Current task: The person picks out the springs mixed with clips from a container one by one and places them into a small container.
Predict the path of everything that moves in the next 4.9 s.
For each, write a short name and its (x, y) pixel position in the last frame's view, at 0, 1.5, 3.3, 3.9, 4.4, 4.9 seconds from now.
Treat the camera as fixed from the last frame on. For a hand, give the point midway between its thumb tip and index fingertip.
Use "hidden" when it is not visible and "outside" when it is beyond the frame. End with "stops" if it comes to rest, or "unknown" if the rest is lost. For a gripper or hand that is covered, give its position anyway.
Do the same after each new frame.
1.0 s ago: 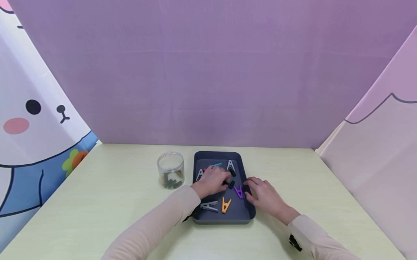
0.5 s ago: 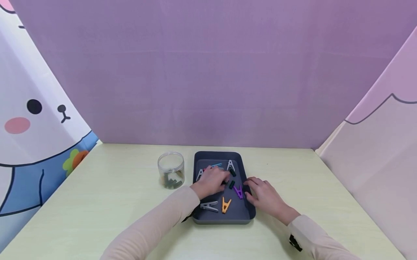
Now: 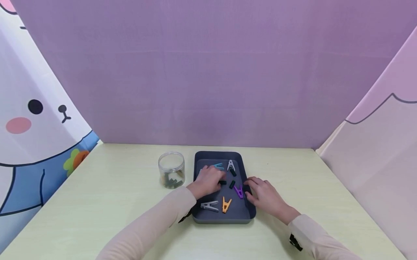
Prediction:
small black spring: (223, 183) (199, 160) (173, 167) hidden hidden hidden
left hand: (220, 183) (199, 162) (171, 160) (178, 157) (194, 163) (207, 174)

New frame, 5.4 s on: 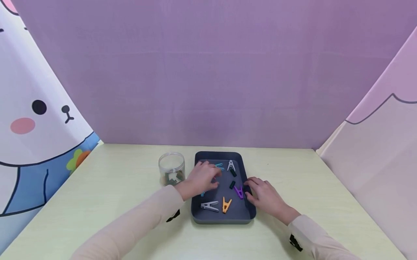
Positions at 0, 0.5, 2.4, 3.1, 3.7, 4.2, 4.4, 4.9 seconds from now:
small black spring: (232, 185) (232, 185) (231, 185) (230, 185) (226, 183) (221, 177) (218, 173) (204, 163)
left hand: (218, 181) (227, 184) (231, 188) (228, 186) (225, 183) (220, 176) (216, 174) (203, 165)

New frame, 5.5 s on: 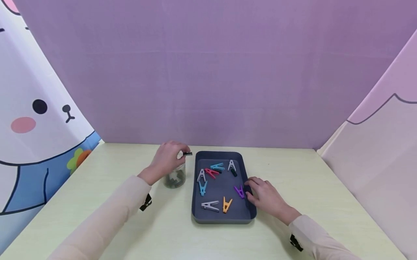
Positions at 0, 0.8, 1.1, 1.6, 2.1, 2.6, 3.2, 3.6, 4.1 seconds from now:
small black spring: (188, 154) (177, 158) (178, 160) hidden hidden hidden hidden hidden hidden
left hand: (186, 155) (174, 159) (176, 160) (178, 159) (183, 156) (195, 159) (207, 162) (215, 161) unknown

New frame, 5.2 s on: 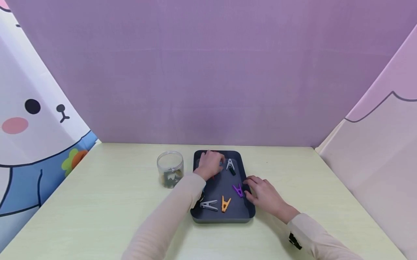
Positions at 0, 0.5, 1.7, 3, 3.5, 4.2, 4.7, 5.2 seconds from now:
small black spring: hidden hidden hidden (225, 164) (224, 160) (218, 158) (207, 157) (193, 152)
left hand: (222, 166) (220, 169) (220, 172) (226, 164) (227, 160) (220, 159) (208, 156) (193, 153)

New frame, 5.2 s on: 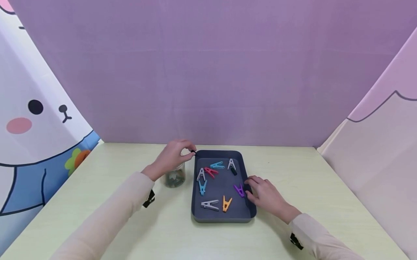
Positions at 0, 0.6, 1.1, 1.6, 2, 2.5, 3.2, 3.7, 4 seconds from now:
small black spring: (194, 152) (180, 153) (176, 159) hidden hidden hidden hidden hidden hidden
left hand: (194, 153) (178, 152) (174, 158) (174, 162) (175, 161) (182, 158) (205, 166) (219, 165) (226, 164)

